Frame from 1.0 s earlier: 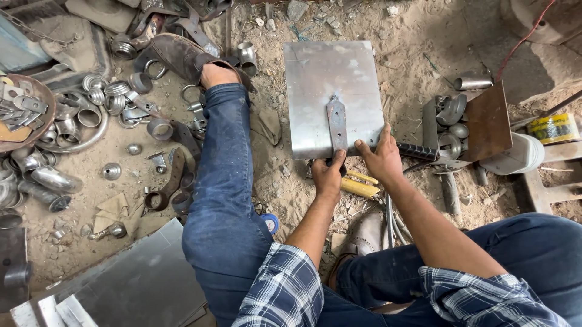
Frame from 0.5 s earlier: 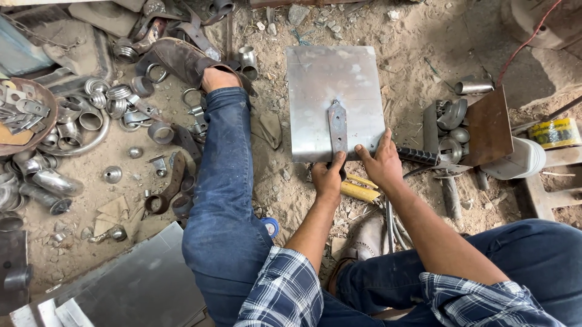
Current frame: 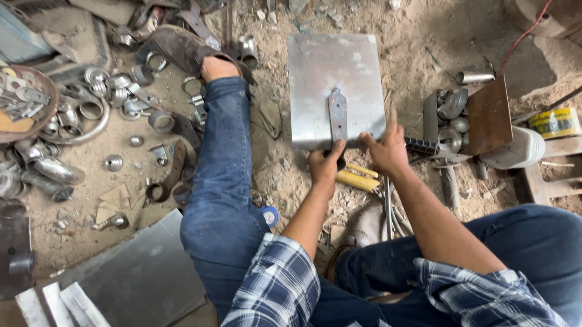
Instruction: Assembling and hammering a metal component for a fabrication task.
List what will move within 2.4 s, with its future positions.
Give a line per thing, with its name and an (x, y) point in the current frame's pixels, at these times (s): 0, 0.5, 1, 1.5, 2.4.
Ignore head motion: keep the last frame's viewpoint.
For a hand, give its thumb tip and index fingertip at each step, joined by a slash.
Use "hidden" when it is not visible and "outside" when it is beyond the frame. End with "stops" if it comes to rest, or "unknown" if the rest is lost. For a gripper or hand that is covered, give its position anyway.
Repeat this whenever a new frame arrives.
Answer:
blue tape measure: (269, 217) (269, 217) (269, 217) (269, 217) (329, 167)
left hand: (342, 144)/(339, 151) (284, 185)/(277, 179) (265, 190)/(262, 189) (267, 195)/(258, 189) (319, 173)/(323, 181)
right hand: (362, 137)/(395, 114) (380, 130)/(387, 95) (371, 161)/(370, 152) (377, 159)/(379, 149) (343, 167)/(338, 161)

